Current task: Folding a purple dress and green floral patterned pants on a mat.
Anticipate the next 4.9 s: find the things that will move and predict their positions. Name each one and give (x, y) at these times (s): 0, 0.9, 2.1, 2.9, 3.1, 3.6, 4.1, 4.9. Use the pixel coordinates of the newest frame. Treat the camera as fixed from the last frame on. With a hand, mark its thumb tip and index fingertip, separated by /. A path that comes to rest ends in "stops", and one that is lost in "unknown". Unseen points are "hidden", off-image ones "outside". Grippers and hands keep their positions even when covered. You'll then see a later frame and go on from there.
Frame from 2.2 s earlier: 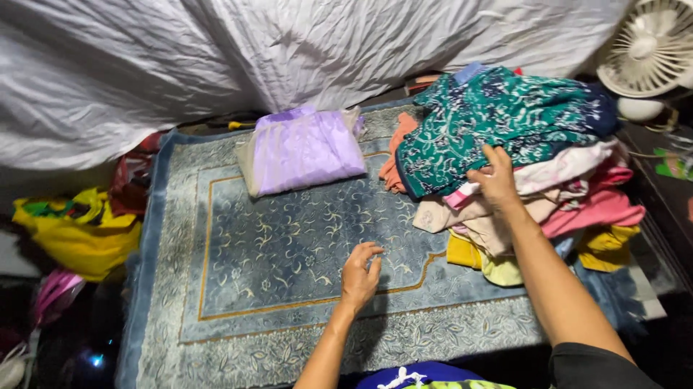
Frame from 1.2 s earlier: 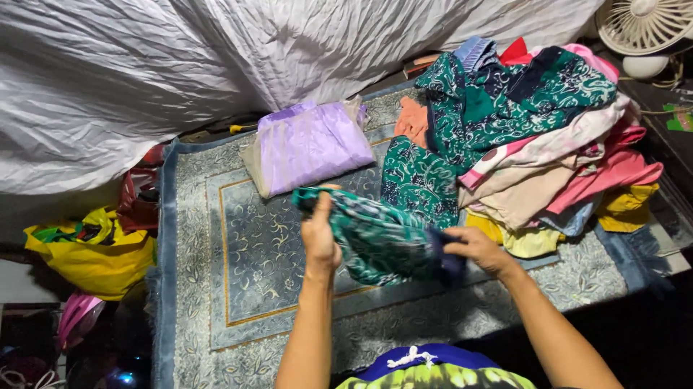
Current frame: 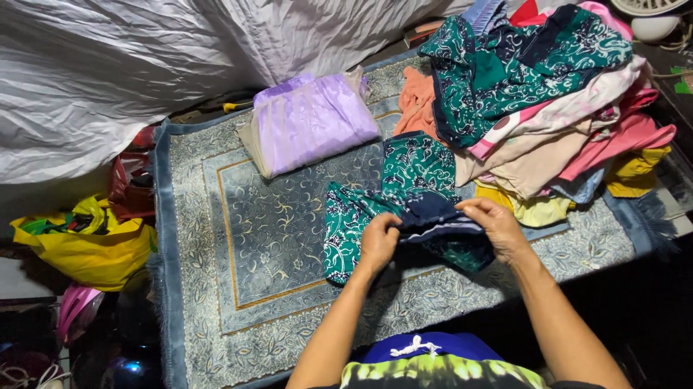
green floral pants with navy waistband: (403, 214) (397, 214) (399, 210) (365, 172) (357, 172) (369, 167) (378, 156) (404, 226)
left hand: (395, 229)/(399, 222) (375, 222)/(384, 215) (377, 227)/(376, 217) (262, 159)/(257, 141) (258, 123)/(238, 114) (316, 128)/(286, 71) (334, 105)/(334, 83) (315, 241)/(305, 235)
right hand: (464, 212)/(457, 210) (419, 206)/(416, 205) (441, 140)/(446, 139) (507, 22)/(497, 28) (504, 10)/(494, 15) (497, 39)/(486, 34) (393, 209)/(388, 160) (451, 229)/(452, 209)

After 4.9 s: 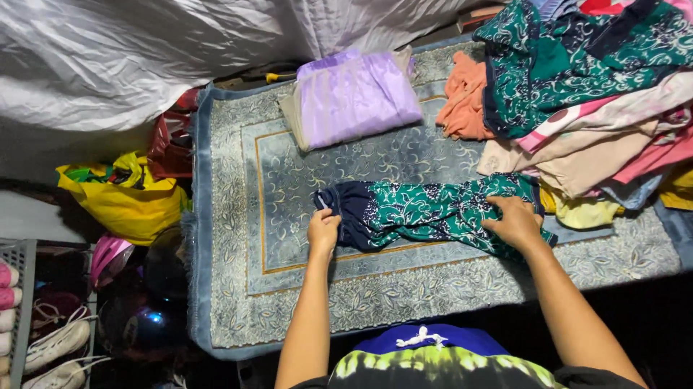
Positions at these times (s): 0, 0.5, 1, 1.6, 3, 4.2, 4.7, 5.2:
green floral pants with navy waistband: (433, 214) (432, 217) (432, 228) (442, 252) (412, 223) (404, 226) (408, 234) (411, 235)
left hand: (339, 218)/(330, 211) (315, 246)/(321, 233) (317, 247)/(321, 238) (336, 224)/(337, 213) (333, 240)/(334, 240) (312, 239)/(304, 239) (317, 241)/(314, 239) (319, 256)/(305, 243)
right hand: (481, 223)/(486, 203) (547, 224)/(544, 218) (560, 239)/(553, 234) (528, 211)/(538, 201) (438, 227)/(440, 224) (409, 238)/(412, 232) (515, 244)/(531, 242) (524, 265)/(539, 259)

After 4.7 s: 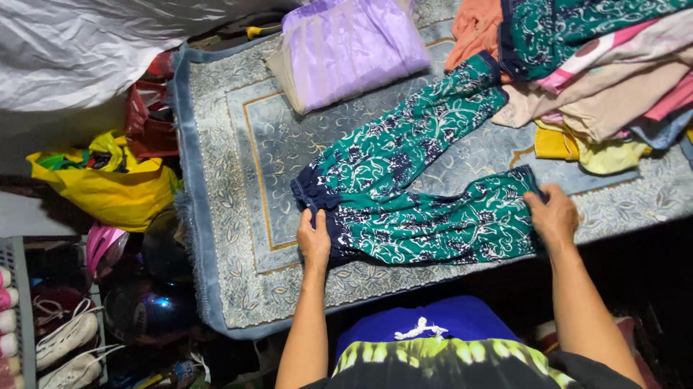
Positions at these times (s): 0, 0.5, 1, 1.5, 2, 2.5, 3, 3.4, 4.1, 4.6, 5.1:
green floral pants with navy waistband: (417, 194) (419, 195) (418, 191) (415, 179) (448, 188) (450, 153) (412, 180) (412, 176) (409, 186) (396, 113) (405, 167)
left hand: (321, 211)/(318, 209) (325, 226)/(309, 214) (322, 220)/(306, 197) (319, 238)/(316, 222) (335, 251)/(330, 254) (337, 217)/(332, 217) (312, 244)/(309, 246) (300, 234)/(292, 231) (303, 247)/(302, 241) (269, 200)/(270, 189) (294, 227)/(293, 223)
right hand: (530, 194)/(546, 191) (540, 215)/(555, 208) (586, 182)/(589, 183) (589, 173)/(596, 166) (608, 128)/(616, 130) (563, 83)/(566, 82) (470, 105)/(479, 100) (500, 125)/(506, 125) (463, 111)/(469, 100) (526, 75)/(525, 66) (520, 163)/(516, 153)

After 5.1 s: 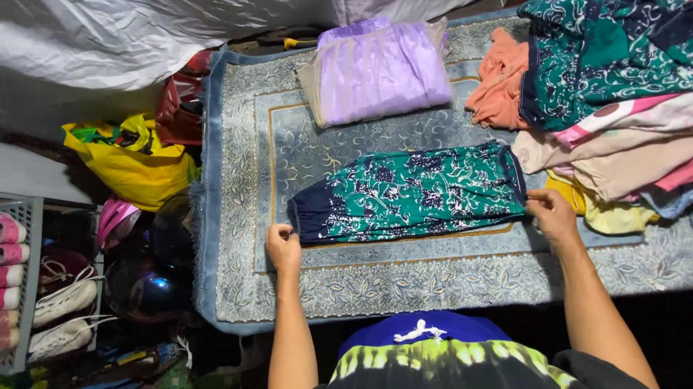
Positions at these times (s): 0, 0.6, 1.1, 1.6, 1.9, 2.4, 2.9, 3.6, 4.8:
left hand: (295, 235)/(295, 231) (291, 223)/(277, 211) (291, 218)/(278, 193) (299, 228)/(289, 207) (301, 222)/(280, 200) (308, 216)/(298, 211) (346, 175)/(345, 160) (387, 174)/(377, 155) (379, 228)/(371, 207)
right hand: (526, 210)/(524, 199) (526, 202)/(536, 198) (531, 189)/(539, 176) (520, 207)/(522, 196) (511, 180)/(518, 173) (500, 152)/(502, 162) (492, 186)/(495, 181) (507, 212)/(514, 202) (428, 173)/(428, 168)

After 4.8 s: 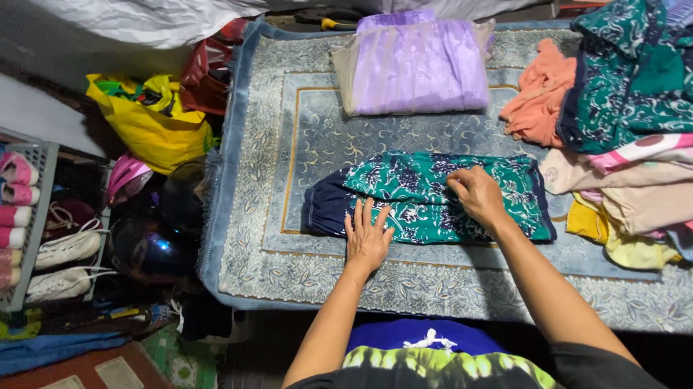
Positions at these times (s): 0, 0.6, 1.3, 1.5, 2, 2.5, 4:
green floral pants with navy waistband: (428, 198) (421, 192) (424, 199) (412, 198) (422, 205) (445, 218) (428, 207)
left hand: (391, 230)/(386, 207) (393, 230)/(357, 193) (384, 228)/(379, 228) (378, 218)/(384, 223) (353, 193)/(355, 181) (380, 181)/(377, 140) (387, 248)/(395, 243)
right hand: (450, 182)/(450, 177) (413, 149)/(417, 147) (399, 175)/(408, 155) (393, 184)/(391, 179) (466, 185)/(457, 165) (512, 173)/(511, 161) (474, 254)/(487, 226)

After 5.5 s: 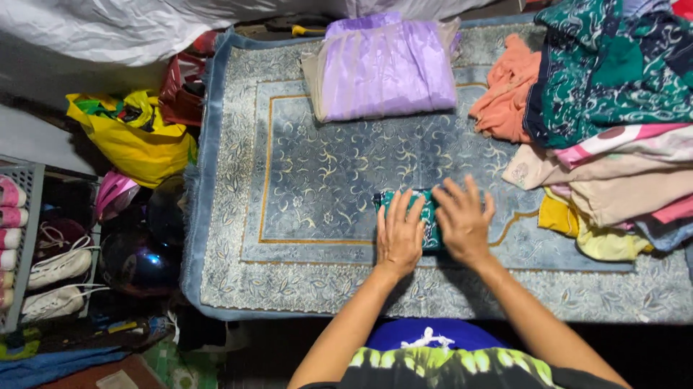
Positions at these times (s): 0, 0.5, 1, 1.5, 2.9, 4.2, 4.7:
green floral pants with navy waistband: (424, 220) (421, 221) (426, 218) (426, 218) (302, 151) (248, 140) (241, 143)
folded purple dress: (384, 68) (384, 68) (384, 68) (384, 68) (333, 42) (262, 62) (262, 62)
left hand: (416, 222)/(414, 201) (395, 207)/(374, 198) (388, 214)/(370, 198) (398, 225)/(384, 215) (278, 68)/(282, 62) (227, 146)/(208, 137) (293, 146)/(269, 125)
right hand: (439, 211)/(441, 189) (441, 219)/(443, 190) (428, 233)/(424, 200) (444, 221)/(464, 192) (362, 65)/(366, 54) (284, 159)/(277, 138) (359, 173)/(354, 146)

